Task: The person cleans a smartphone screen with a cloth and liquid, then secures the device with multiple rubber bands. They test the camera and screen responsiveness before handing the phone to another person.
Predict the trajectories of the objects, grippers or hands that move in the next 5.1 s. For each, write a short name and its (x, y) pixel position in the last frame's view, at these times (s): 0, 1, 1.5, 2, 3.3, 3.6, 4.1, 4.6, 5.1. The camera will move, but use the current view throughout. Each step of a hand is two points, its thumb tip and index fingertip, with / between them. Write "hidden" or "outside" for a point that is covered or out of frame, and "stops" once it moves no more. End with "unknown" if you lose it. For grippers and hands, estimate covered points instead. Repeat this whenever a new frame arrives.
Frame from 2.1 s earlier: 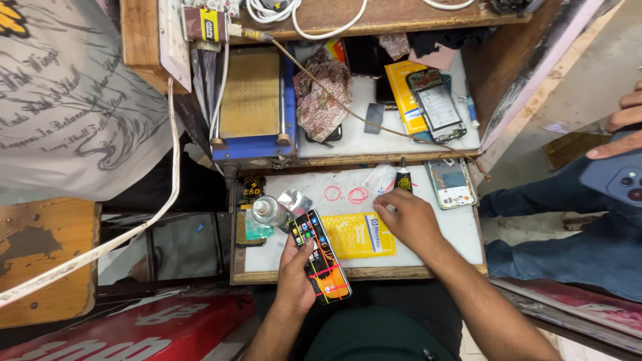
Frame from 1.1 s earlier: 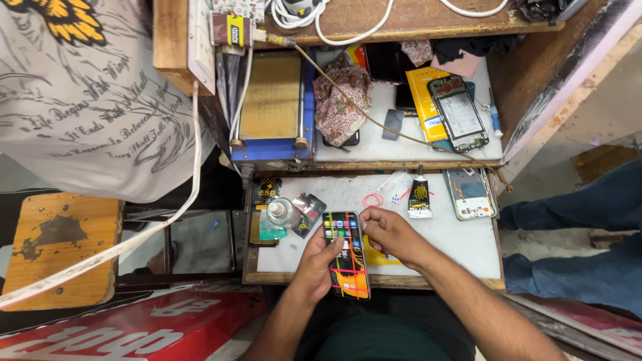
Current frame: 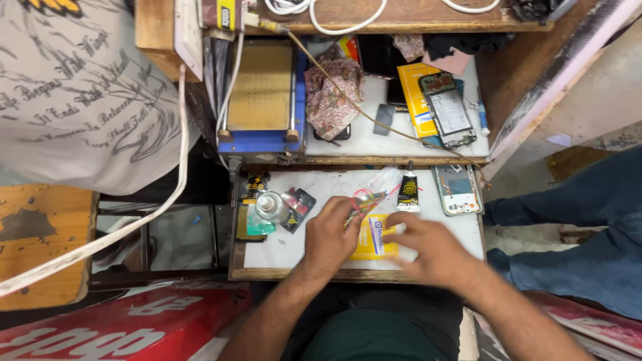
smartphone with iridescent back: (361, 208) (394, 224) (401, 230) (395, 249) (327, 257) (326, 254) (315, 249) (341, 269) (382, 253)
red rubber band: (363, 195) (363, 195) (363, 195) (363, 195) (363, 195) (368, 194) (365, 240) (382, 257) (401, 222)
left hand: (357, 217)/(356, 205) (392, 244)/(384, 203) (397, 245)/(385, 200) (386, 268)/(379, 221) (336, 259)/(345, 244) (332, 257)/(345, 240) (302, 249)/(347, 239) (341, 293)/(368, 273) (384, 287)/(380, 246)
right hand: (393, 260)/(390, 242) (399, 262)/(392, 245) (454, 214)/(436, 197) (411, 187)/(402, 219) (386, 195)/(385, 184) (383, 202)/(384, 192) (379, 237)/(376, 242) (402, 234)/(393, 252) (450, 226)/(398, 208)

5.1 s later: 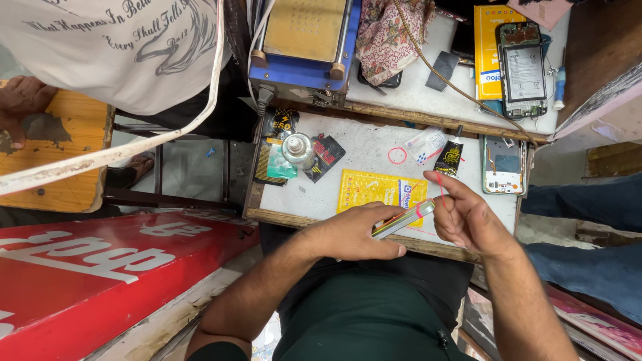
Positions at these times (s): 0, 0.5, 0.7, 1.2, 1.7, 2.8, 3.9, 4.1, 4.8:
smartphone with iridescent back: (401, 220) (370, 189) (340, 184) (393, 194) (388, 200) (381, 205) (414, 198) (415, 199) (404, 192)
red rubber band: (441, 193) (406, 224) (468, 194) (408, 186) hidden hidden hidden hidden hidden
left hand: (398, 254)/(399, 213) (371, 223)/(390, 188) (350, 214)/(370, 166) (383, 219)/(390, 173) (387, 234)/(408, 196) (367, 232)/(412, 199) (410, 220)/(397, 183) (405, 217)/(395, 187) (395, 212)/(380, 169)
right hand: (486, 206)/(429, 177) (424, 234)/(423, 231) (539, 188)/(517, 205) (411, 269)/(397, 220) (495, 193)/(460, 195) (443, 201)/(427, 189) (443, 181)/(412, 175) (445, 182)/(412, 176) (446, 179)/(413, 169)

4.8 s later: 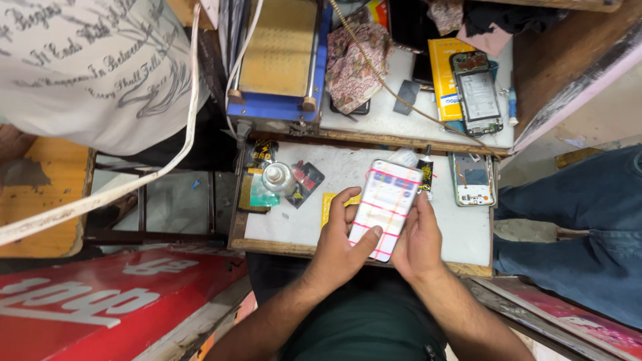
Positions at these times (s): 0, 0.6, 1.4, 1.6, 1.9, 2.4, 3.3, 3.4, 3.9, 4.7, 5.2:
smartphone with iridescent back: (385, 211) (381, 220) (385, 223) (389, 224) (390, 224) (387, 224) (382, 224) (382, 224) (373, 224) (367, 220) (369, 219)
left hand: (378, 230)/(359, 190) (353, 219)/(355, 211) (361, 240)/(361, 202) (367, 240)/(365, 204) (371, 239)/(365, 202) (367, 239)/(363, 202) (357, 226)/(357, 214) (357, 225)/(357, 218) (362, 234)/(348, 198) (382, 252)/(350, 188) (383, 247)/(349, 189)
right hand: (423, 195)/(392, 187) (407, 215)/(382, 192) (415, 212)/(390, 199) (415, 210)/(392, 201) (419, 211)/(393, 202) (416, 211)/(389, 202) (409, 205)/(404, 176) (407, 205)/(401, 173) (399, 210)/(396, 180) (394, 228)/(409, 193) (399, 217)/(400, 200)

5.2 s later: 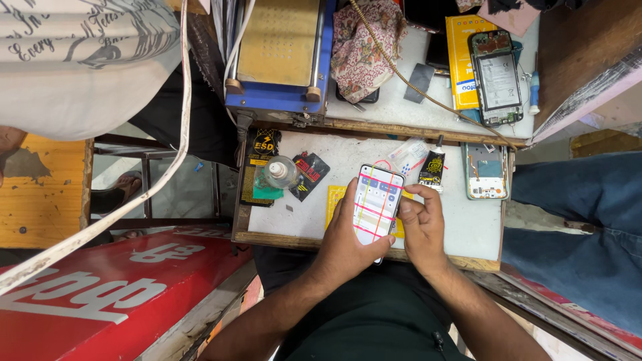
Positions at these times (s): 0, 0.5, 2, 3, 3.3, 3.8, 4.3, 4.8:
smartphone with iridescent back: (375, 212) (363, 192) (154, 194) outside outside outside hidden hidden
clear plastic bottle: (280, 172) (280, 172) (280, 172) (280, 172) (317, 168) (425, 23) hidden hidden
left hand: (389, 239)/(355, 178) (322, 194)/(363, 176) (86, 270)/(124, 182) (269, 185)/(238, 151) (332, 171)/(314, 142) (409, 21)/outside outside (365, 3)/outside
right hand: (405, 207)/(408, 189) (375, 242)/(385, 181) (402, 220)/(394, 214) (408, 219)/(403, 212) (406, 220)/(400, 211) (401, 223)/(396, 215) (397, 230)/(391, 223) (395, 232)/(389, 224)

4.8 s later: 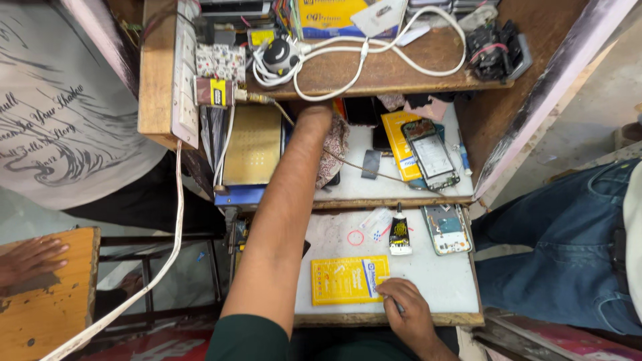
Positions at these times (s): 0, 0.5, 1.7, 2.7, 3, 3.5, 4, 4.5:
yellow Meetoo pouch: (350, 280) (350, 280) (350, 280) (269, 235) (256, 248) stops
disassembled phone frame with battery: (430, 154) (430, 154) (430, 154) (430, 154) (430, 154) (430, 154) (430, 154) (420, 138)
left hand: (328, 105)/(328, 97) (356, 131)/(356, 129) (295, 79)/(282, 67) (283, 257)/(255, 233) (338, 204)/(325, 183) (330, 138)/(324, 117) (340, 223)/(336, 208) (323, 282)/(324, 272)
right hand: (389, 296)/(381, 288) (391, 291)/(382, 282) (399, 298)/(393, 288) (392, 288)/(384, 278) (386, 287)/(379, 278) (385, 289)/(378, 282) (438, 227)/(439, 215) (406, 160)/(427, 119)

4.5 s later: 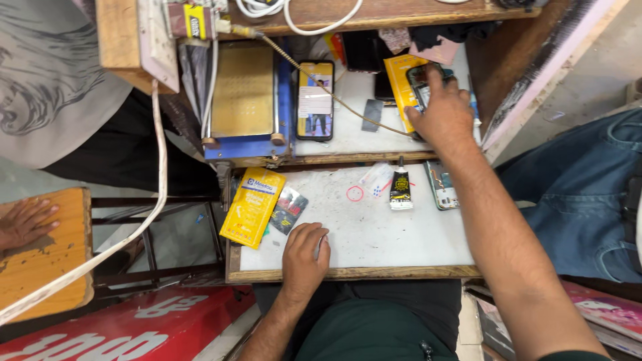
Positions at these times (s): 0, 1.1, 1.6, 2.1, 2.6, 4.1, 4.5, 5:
disassembled phone frame with battery: (425, 88) (355, 213) (342, 224) (342, 224) (332, 220) stops
yellow Meetoo pouch: (401, 88) (401, 88) (401, 88) (401, 88) (408, 81) (343, 234) (359, 223) (347, 221)
black replacement phone screen: hidden hidden hidden hidden hidden hidden (381, 243) (357, 244)
left hand: (323, 240)/(323, 231) (360, 250)/(357, 226) (324, 237)/(336, 211) (326, 216)/(329, 203) (319, 233)/(316, 223) (312, 222)/(324, 207) (322, 230)/(314, 211) (358, 253)/(350, 236)
right hand: (409, 114)/(434, 68) (348, 226)/(364, 174) (380, 239)/(377, 216) (392, 243)/(386, 232) (399, 117)/(419, 71) (350, 280)/(400, 220) (358, 262)/(401, 214) (349, 251)/(358, 223)

